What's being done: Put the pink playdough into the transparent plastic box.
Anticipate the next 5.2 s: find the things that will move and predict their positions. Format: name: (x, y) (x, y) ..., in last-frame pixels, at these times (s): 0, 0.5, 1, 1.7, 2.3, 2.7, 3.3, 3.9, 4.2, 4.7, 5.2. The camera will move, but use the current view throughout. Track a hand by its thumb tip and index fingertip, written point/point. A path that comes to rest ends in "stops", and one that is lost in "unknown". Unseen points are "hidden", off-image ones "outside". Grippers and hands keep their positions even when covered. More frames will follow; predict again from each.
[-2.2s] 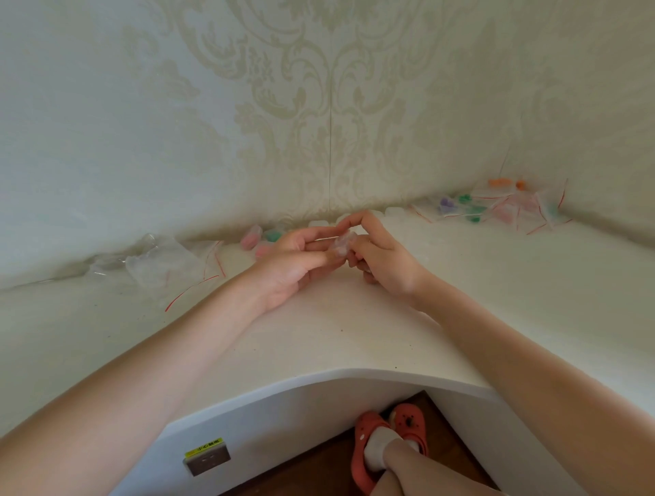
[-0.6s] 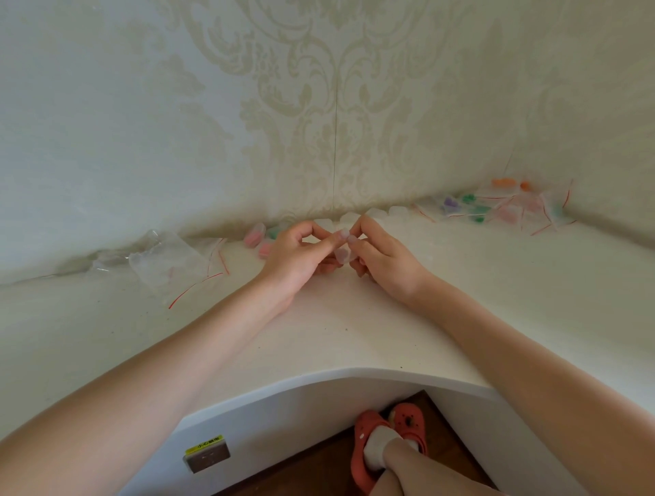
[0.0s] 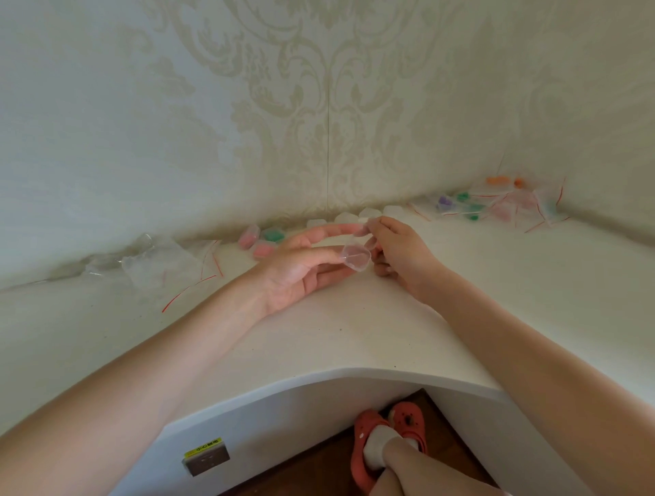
small transparent plastic box: (356, 257) (348, 251) (346, 258) (346, 253) (345, 254) (346, 255) (333, 248) (277, 205) (239, 240) (246, 247) (247, 251)
pink playdough: hidden hidden hidden (343, 253) (346, 255) (346, 256) (312, 231) (277, 205) (239, 240) (246, 247) (247, 251)
left hand: (351, 258)/(363, 230) (347, 250)/(351, 239) (343, 264)/(359, 246) (344, 255)/(352, 241) (346, 259)/(356, 243) (346, 261)/(356, 245) (333, 237)/(343, 238) (280, 209)/(271, 192) (236, 238)/(241, 233) (252, 249)/(244, 245) (267, 218)/(272, 217)
right hand: (370, 222)/(358, 235) (354, 229)/(354, 229) (338, 251)/(329, 243) (363, 220)/(355, 214) (345, 239)/(348, 247) (346, 242)/(351, 233) (333, 245)/(329, 243) (334, 250)/(338, 201) (339, 250)/(334, 210) (377, 246)/(375, 223) (445, 211)/(444, 181)

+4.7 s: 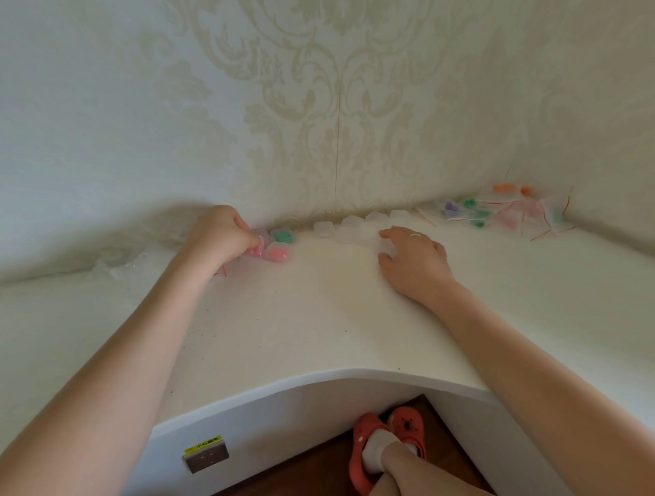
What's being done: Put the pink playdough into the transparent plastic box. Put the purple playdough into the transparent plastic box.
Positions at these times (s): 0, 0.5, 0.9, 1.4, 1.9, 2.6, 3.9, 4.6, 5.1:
clear zip bag with red stripe: (447, 210) (447, 210) (454, 209) (407, 180) (349, 225) (354, 237) (344, 228) (353, 219) (352, 221)
purple playdough: (451, 207) (451, 207) (455, 205) (393, 185) (332, 245) hidden hidden (332, 204) (338, 218)
left hand: (260, 250)/(253, 245) (276, 219)/(281, 218) (346, 258)/(347, 261) (362, 237)/(336, 207) (330, 221)/(319, 229) (352, 226)/(346, 246) (339, 218)/(329, 239) (325, 210)/(327, 215) (322, 217)/(331, 229)
right hand: (383, 250)/(382, 227) (451, 217)/(451, 187) (457, 220)/(454, 217) (424, 173)/(410, 168) (377, 218)/(374, 224) (342, 245)/(364, 248) (361, 245)/(346, 247) (334, 230)/(338, 185) (345, 226)/(332, 202)

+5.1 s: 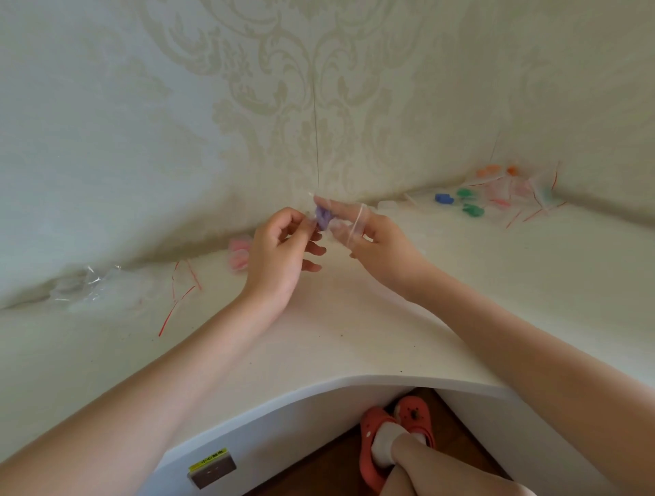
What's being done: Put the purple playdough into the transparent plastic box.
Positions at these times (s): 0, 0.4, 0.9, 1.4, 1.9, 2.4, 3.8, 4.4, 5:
clear zip bag with red stripe: (338, 219) (336, 222) (336, 234) (326, 232) (308, 229) (331, 238) hidden (213, 260) (213, 260)
purple playdough: (322, 217) (321, 226) (323, 237) (324, 234) (340, 226) (343, 245) (363, 229) hidden hidden
left hand: (306, 217)/(317, 229) (304, 214)/(312, 233) (303, 219)/(308, 235) (292, 227)/(302, 237) (282, 215)/(291, 225) (335, 231)/(333, 241) (262, 239)/(256, 222) (385, 257)/(385, 232) (376, 246)/(369, 219)
right hand: (331, 224)/(315, 199) (328, 218)/(323, 226) (322, 244)/(317, 241) (326, 238)/(315, 233) (347, 227)/(334, 237) (342, 217)/(336, 246) (363, 221)/(353, 218) (414, 201)/(407, 194) (389, 208)/(381, 238)

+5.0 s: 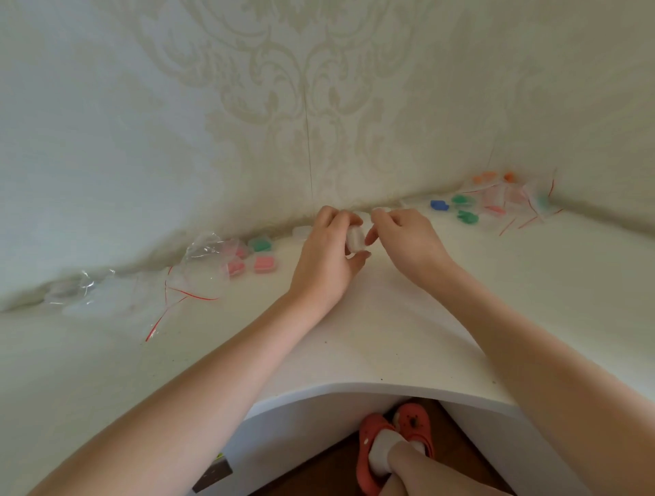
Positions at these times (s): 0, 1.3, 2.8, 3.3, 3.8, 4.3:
small transparent plastic box: (354, 238) (358, 236) (345, 243) (348, 237) (358, 229) (360, 220)
left hand: (366, 253)/(359, 226) (370, 248)/(361, 224) (343, 231)/(350, 226) (354, 226)/(351, 228) (366, 244)/(355, 221) (354, 229)/(345, 221)
right hand: (378, 215)/(370, 245) (351, 224)/(360, 246) (352, 233)/(341, 237) (352, 238)/(347, 232) (363, 220)/(358, 239) (390, 213)/(376, 223)

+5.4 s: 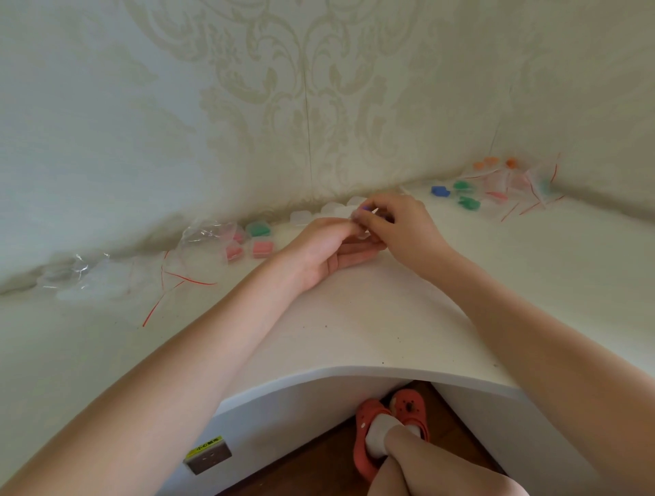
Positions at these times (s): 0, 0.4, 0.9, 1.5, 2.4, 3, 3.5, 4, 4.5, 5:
purple playdough: (365, 210) hidden hidden hidden (355, 221) (344, 228) (335, 232) (335, 233) (342, 233) (338, 239)
small transparent plastic box: (362, 227) hidden hidden hidden (354, 235) (349, 229) (345, 228) (341, 230) (346, 230) (341, 233)
left hand: (365, 234)/(380, 226) (360, 236)/(378, 232) (323, 232)/(345, 231) (339, 235)/(347, 224) (357, 222)/(370, 222) (349, 216)/(364, 210) (345, 226)/(355, 211) (344, 227)/(354, 208) (350, 218)/(366, 209) (347, 231)/(360, 211)
right hand: (355, 209)/(356, 221) (369, 206)/(371, 208) (402, 193)/(402, 208) (363, 236)/(378, 233) (352, 205)/(363, 224) (361, 204)/(345, 218) (363, 199)/(363, 205) (343, 223)/(338, 222) (361, 190)/(352, 206) (345, 211)/(338, 230)

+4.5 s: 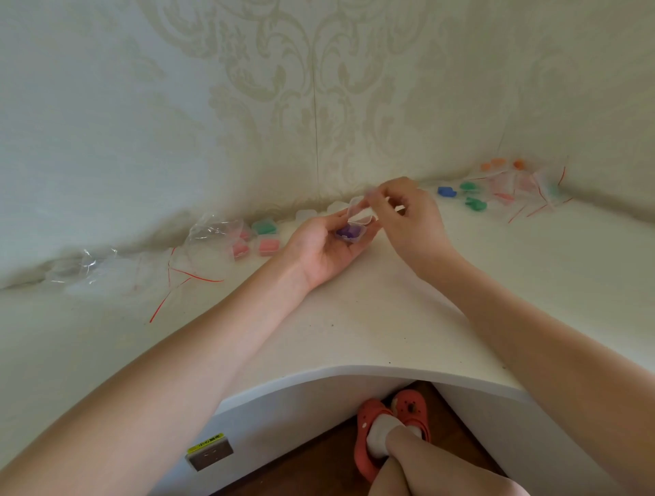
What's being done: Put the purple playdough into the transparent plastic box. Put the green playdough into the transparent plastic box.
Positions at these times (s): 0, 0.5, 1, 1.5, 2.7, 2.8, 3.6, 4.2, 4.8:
purple playdough: (349, 232) (345, 238) (348, 217) (256, 223) (245, 231) stops
small transparent plastic box: (353, 229) (348, 232) (347, 217) (255, 223) (244, 231) stops
clear zip bag with red stripe: (489, 207) (489, 207) (489, 207) (489, 207) (498, 200) (491, 179) (428, 195) (416, 219) (415, 215)
green playdough: (475, 205) (475, 205) (475, 205) (475, 205) (487, 202) (479, 189) (406, 198) (425, 230) hidden
left hand: (357, 217)/(373, 208) (353, 231)/(367, 210) (321, 185)/(338, 196) (174, 238)/(199, 220) (417, 250)/(411, 235) (416, 235)/(406, 217) (389, 217)/(383, 199) (402, 202)/(404, 210) (403, 202)/(407, 216)
right hand: (368, 190)/(359, 205) (352, 211)/(346, 229) (343, 224)/(343, 209) (252, 227)/(255, 218) (512, 195)/(501, 193) (508, 175)/(497, 177) (453, 197)/(452, 198) (410, 216)/(420, 224) (420, 202)/(432, 218)

